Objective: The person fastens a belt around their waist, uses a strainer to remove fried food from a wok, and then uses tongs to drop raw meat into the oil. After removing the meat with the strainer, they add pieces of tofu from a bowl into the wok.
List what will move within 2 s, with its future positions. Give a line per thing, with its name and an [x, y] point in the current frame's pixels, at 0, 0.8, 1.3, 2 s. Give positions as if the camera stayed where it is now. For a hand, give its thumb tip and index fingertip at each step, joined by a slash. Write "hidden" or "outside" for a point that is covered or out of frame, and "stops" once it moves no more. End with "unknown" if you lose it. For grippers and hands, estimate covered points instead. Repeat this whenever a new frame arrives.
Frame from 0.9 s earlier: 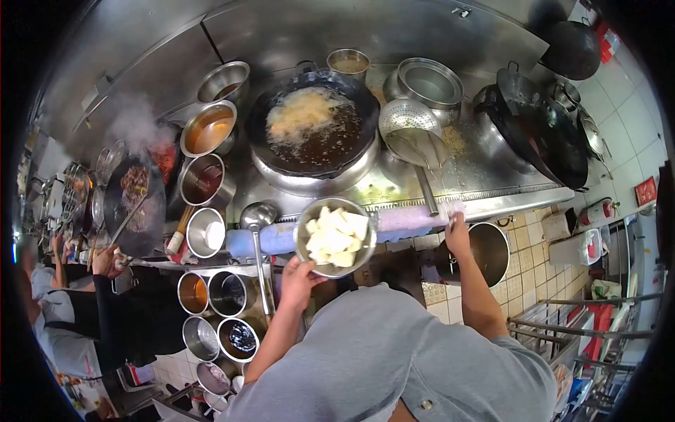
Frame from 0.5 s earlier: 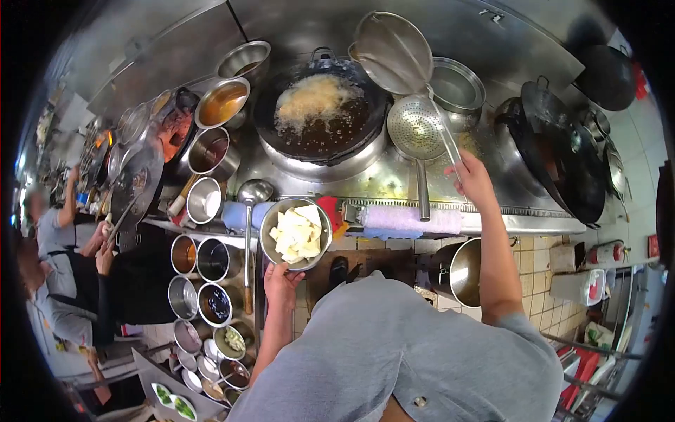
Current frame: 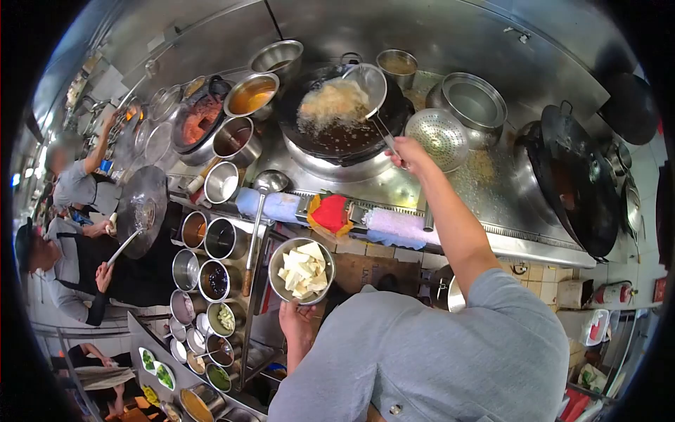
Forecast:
steel bowl of tofu: [302, 271] [278, 261] [268, 266] [261, 272]
wire mesh strainer: [363, 91] [342, 112] [361, 66] [348, 94]
golden fried food pieces: [333, 101] [317, 118] [325, 134] [325, 134]
left hand: [295, 299]/[294, 291] [271, 288]/[271, 280] [263, 293]/[262, 286] [256, 297]/[256, 292]
right hand: [398, 144]/[394, 142] [398, 163]/[395, 158] [433, 161]/[431, 149] [415, 165]/[414, 158]

